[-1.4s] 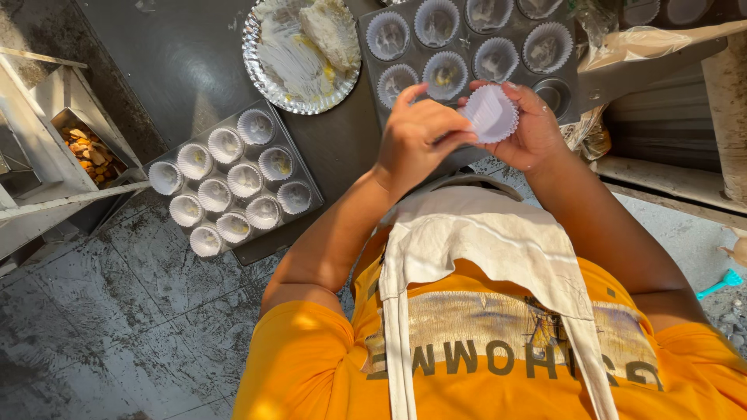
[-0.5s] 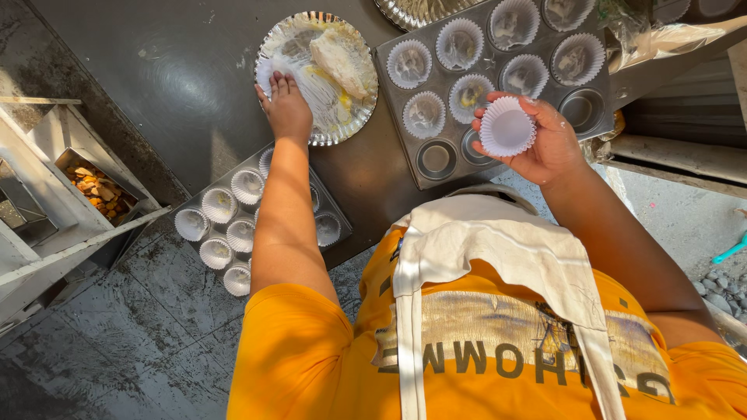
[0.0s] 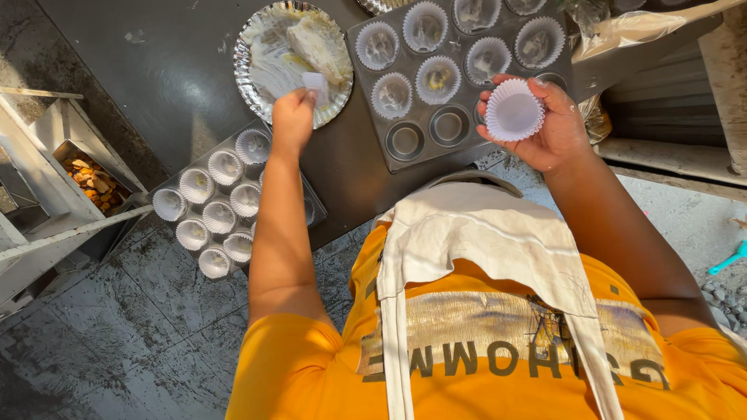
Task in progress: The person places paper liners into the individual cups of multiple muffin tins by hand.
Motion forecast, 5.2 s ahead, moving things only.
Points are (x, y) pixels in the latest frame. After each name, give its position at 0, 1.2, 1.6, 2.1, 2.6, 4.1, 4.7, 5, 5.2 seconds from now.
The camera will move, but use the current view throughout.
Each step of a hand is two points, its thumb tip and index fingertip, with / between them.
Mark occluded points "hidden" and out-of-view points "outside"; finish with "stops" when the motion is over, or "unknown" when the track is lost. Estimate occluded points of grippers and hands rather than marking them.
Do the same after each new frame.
stack of white paper liners: (515, 112) (572, 128) (553, 124) (518, 84) (448, 76) (452, 72) (493, 110) (499, 119) (486, 118)
white paper liner: (314, 86) (429, 112) stops
white paper liner: hidden hidden hidden hidden (433, 70) (269, 73) (360, 109) (369, 109) (369, 119)
left hand: (316, 92)/(318, 93) (534, 184)/(527, 158) (677, 346)/(708, 319) (551, 151)/(570, 112) (445, 106)/(437, 102) (288, 91)/(294, 86) (371, 133)/(375, 119) (383, 133)/(379, 122) (408, 135)/(400, 111)
right hand: (535, 82)/(500, 82) (593, 97)/(554, 96) (576, 95)/(536, 98) (539, 53)/(497, 59) (453, 38)/(420, 52) (464, 38)/(437, 44) (509, 78)/(475, 81) (515, 88)/(482, 91) (500, 87)/(468, 91)

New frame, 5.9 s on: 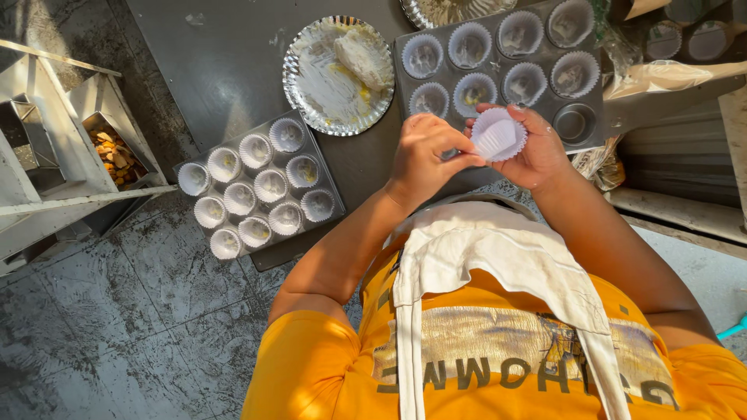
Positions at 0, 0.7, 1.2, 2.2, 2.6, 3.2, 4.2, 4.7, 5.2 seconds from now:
stack of white paper liners: (502, 136) (495, 126) (501, 130) (655, 200) (632, 194) (525, 148) (498, 112) (537, 116) (650, 156)
white paper liner: (493, 133) (311, 67) (319, 71) (531, 122) (519, 135) (522, 114) stops
white paper liner: hidden hidden hidden hidden hidden (519, 146) (357, 53) (364, 67) (566, 75)
left hand: (479, 161)/(466, 151) (317, 80)/(317, 72) (332, 89)/(334, 71) (527, 151)/(533, 139) (530, 176)/(523, 144) (501, 170)/(507, 166) (363, 73)/(367, 68) (360, 76)/(353, 74) (554, 106)/(561, 97)
right hand: (513, 105)/(482, 107) (511, 98)/(484, 99) (520, 103)/(491, 103) (698, 181)/(652, 166) (668, 172)/(624, 162) (543, 121)/(511, 121) (517, 84)/(490, 86) (561, 88)/(528, 89) (690, 136)/(649, 125)

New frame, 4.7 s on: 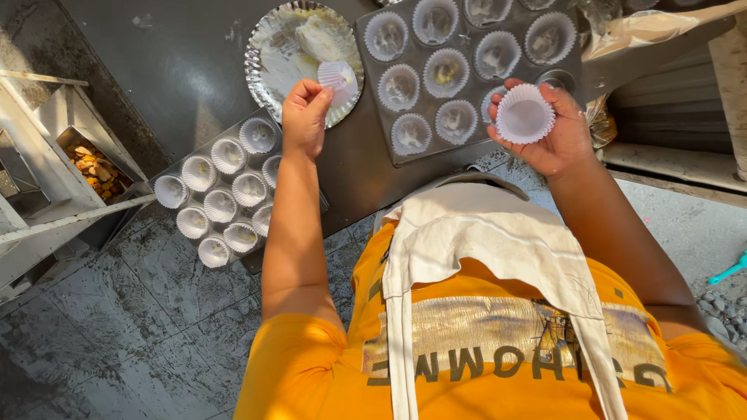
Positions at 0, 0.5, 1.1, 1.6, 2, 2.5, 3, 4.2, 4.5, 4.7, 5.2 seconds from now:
stack of white paper liners: (525, 114) (646, 139) (648, 145) (632, 99) (614, 84) (629, 81) (535, 110) (305, 215) (302, 213) (303, 223) (379, 184)
metal twelve-cup muffin tin: (472, 64) (472, 64) (472, 64) (472, 64) (488, 71) (480, 67) (361, 111) (235, 199) (232, 199) (226, 193) (226, 193)
white paper liner: (337, 81) (520, 64) (515, 82) (292, 203) stops
left hand: (334, 90)/(327, 89) (541, 97)/(547, 88) (529, 109)/(544, 100) (529, 97)/(526, 68) (396, 124)/(388, 111) (392, 116)/(386, 108) (293, 168)/(288, 157) (205, 235)/(201, 227) (196, 237)/(185, 229) (220, 223)/(206, 218) (361, 221)/(364, 211)
right hand: (548, 84)/(513, 85) (686, 116)/(642, 107) (686, 121)/(641, 113) (656, 73)/(627, 71) (622, 60)/(607, 61) (633, 56)/(613, 62) (536, 94)/(506, 92) (289, 205)/(289, 202) (284, 204)/(287, 196) (289, 210)/(287, 196) (382, 158)/(352, 158)

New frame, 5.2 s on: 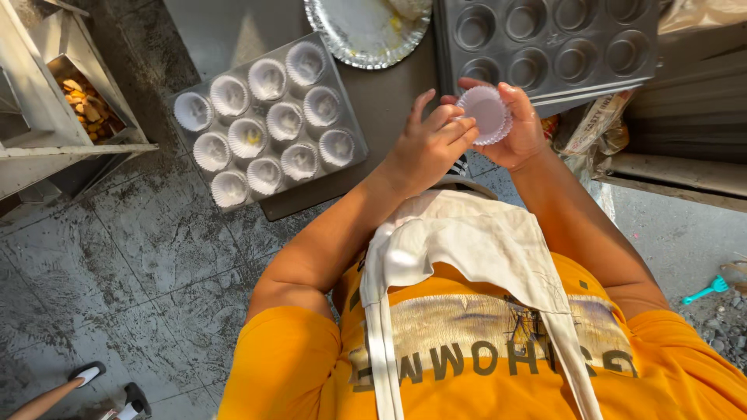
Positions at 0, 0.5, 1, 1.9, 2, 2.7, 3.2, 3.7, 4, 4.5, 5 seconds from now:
stack of white paper liners: (483, 115) (574, 96) (599, 68) (598, 37) (600, 33) (628, 46) (643, 61) (600, 42) (534, 39) (411, 53) (372, 64)
white paper liner: hidden (590, 82) outside outside outside outside outside outside stops
white paper liner: hidden hidden hidden hidden hidden hidden hidden hidden hidden (384, 68) (345, 85)
left hand: (464, 144)/(476, 131) (572, 119)/(566, 111) outside outside outside outside outside (577, 69)/(592, 44) (529, 68)/(536, 66) (419, 85)/(404, 83) (381, 97)/(378, 87)
right hand: (505, 84)/(461, 82) (596, 55)/(542, 63) (632, 31)/(579, 37) (633, 0)/(579, 11) outside/(581, 7) (667, 10)/(609, 15) (684, 27)/(624, 29) (623, 7)/(568, 14) (548, 4)/(499, 21) (392, 23)/(371, 58) (351, 39)/(339, 74)

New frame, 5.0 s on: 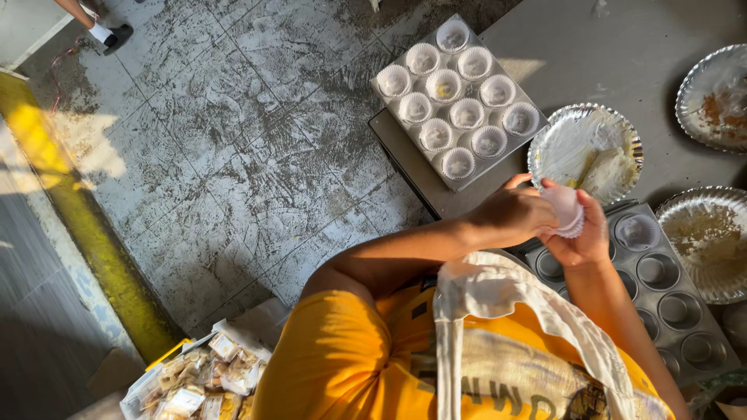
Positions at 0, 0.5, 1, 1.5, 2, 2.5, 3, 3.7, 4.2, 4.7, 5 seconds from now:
stack of white paper liners: (565, 213) (635, 303) (648, 369) (652, 376) (651, 368) (650, 376) (645, 407) (663, 377) (652, 323) (642, 316) (641, 321)
white paper liner: (558, 205) (634, 168) (655, 105) (616, 151) (614, 152) (634, 176) (697, 282) (710, 290) stops
white paper liner: hidden hidden hidden hidden hidden hidden hidden hidden (700, 315) (683, 186) (642, 187)
left hand: (548, 232)/(555, 227) (628, 177)/(632, 173) (649, 121)/(648, 123) (606, 162)/(615, 153) (605, 166)/(611, 162) (630, 169)/(628, 175) (671, 285)/(673, 287) (641, 363)/(659, 370) (652, 318)/(657, 313) (665, 198)/(665, 199) (614, 200)/(618, 199)
right hand: (583, 193)/(544, 185) (666, 306)/(636, 283) (682, 383)/(659, 351) (690, 388)/(663, 356) (688, 380)/(662, 348) (688, 391)/(664, 356) outside/(662, 384) (700, 385)/(676, 345) (687, 323)/(660, 288) (682, 326)/(654, 294) (682, 332)/(653, 299)

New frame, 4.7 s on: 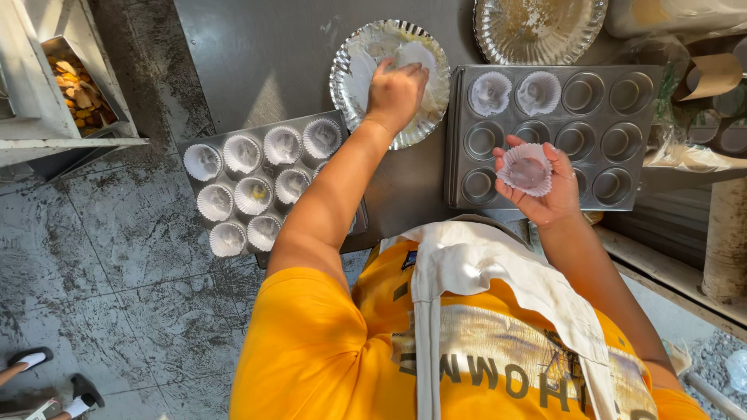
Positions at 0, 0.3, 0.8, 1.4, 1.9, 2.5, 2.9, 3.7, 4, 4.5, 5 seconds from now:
stack of white paper liners: (525, 170) (530, 176) (532, 178) (567, 186) (629, 224) hidden hidden hidden hidden hidden hidden
white paper liner: (414, 61) (410, 72) (408, 80) (459, 90) (581, 77) (559, 70) stops
white paper liner: hidden hidden hidden hidden hidden (610, 179) (463, 60) (397, 65) (401, 83) (455, 109) (487, 108)
left hand: (422, 78)/(424, 75) (414, 100)/(416, 92) (411, 108)/(409, 96) (443, 94)/(453, 92) (565, 98)/(568, 87) (602, 190)/(618, 157) (437, 61)/(446, 61) (401, 89)/(405, 83) (386, 80)/(393, 78) (456, 131)/(458, 123) (502, 142)/(495, 113)
right hand: (551, 145)/(512, 140) (556, 151)/(517, 144) (559, 153)/(520, 146) (601, 166)/(558, 154) (669, 212)/(624, 191) (653, 162)/(606, 147) (633, 151)/(578, 143) (620, 163)/(574, 153) (624, 166)/(578, 155) (632, 185)/(590, 171) (658, 184)/(621, 168)

